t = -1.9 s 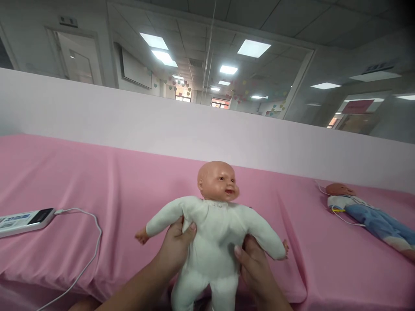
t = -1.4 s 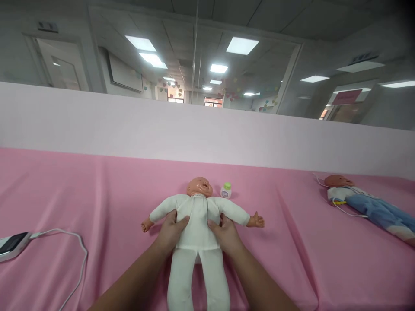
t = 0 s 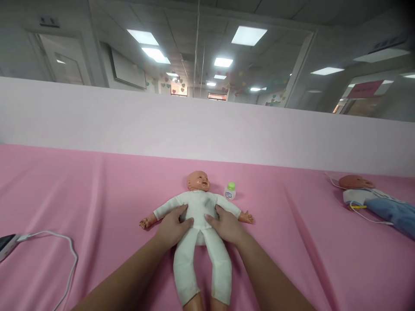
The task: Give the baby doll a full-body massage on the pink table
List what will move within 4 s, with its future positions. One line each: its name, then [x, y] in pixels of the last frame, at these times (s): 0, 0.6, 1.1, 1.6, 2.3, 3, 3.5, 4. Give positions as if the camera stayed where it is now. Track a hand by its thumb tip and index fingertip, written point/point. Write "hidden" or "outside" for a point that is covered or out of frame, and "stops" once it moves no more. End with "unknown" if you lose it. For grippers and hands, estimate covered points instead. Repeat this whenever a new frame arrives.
left hand: [190, 220]/[187, 206] [194, 214]/[190, 205] [185, 220]/[187, 209] [177, 269]/[187, 210] [190, 269]/[191, 209] [191, 258]/[190, 207] unknown
right hand: [206, 217]/[210, 211] [206, 215]/[214, 201] [219, 222]/[214, 208] unknown

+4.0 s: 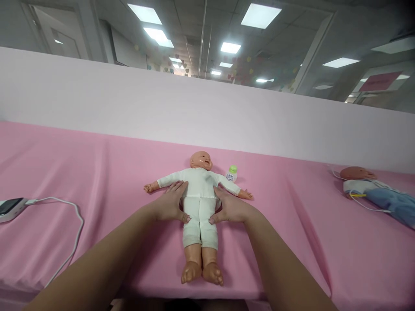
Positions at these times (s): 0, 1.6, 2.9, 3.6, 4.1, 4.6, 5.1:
left hand: [192, 223]/[188, 182] [199, 156]/[197, 154] [197, 157]/[196, 154] [201, 157]/[196, 155] [201, 157]/[197, 154] [195, 156]/[196, 154] [201, 156]/[197, 156]
right hand: [210, 224]/[210, 185] [208, 156]/[203, 158] [207, 158]/[206, 156] [203, 157]/[206, 156] [205, 158]/[207, 156] [208, 158]/[207, 156] [203, 157]/[206, 157]

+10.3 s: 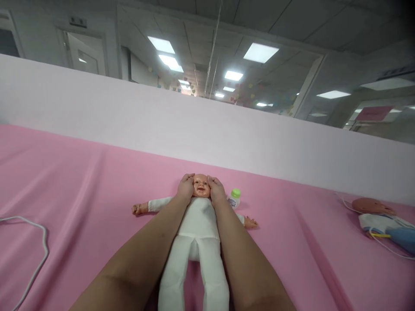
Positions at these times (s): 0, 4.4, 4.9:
left hand: [195, 179]/[195, 177] [195, 178]/[192, 178] [201, 194]/[195, 183]
right hand: [208, 178]/[207, 180] [212, 179]/[207, 183] [201, 197]/[210, 185]

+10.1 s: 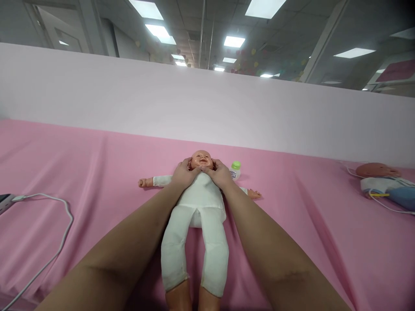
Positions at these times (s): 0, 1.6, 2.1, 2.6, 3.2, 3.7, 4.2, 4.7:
left hand: [201, 168]/[194, 160] [194, 163]/[193, 159] [198, 166]/[192, 159] [194, 162]/[192, 159] [196, 165]/[192, 159] [194, 162]/[192, 159] [198, 165]/[192, 159] [194, 163]/[192, 159]

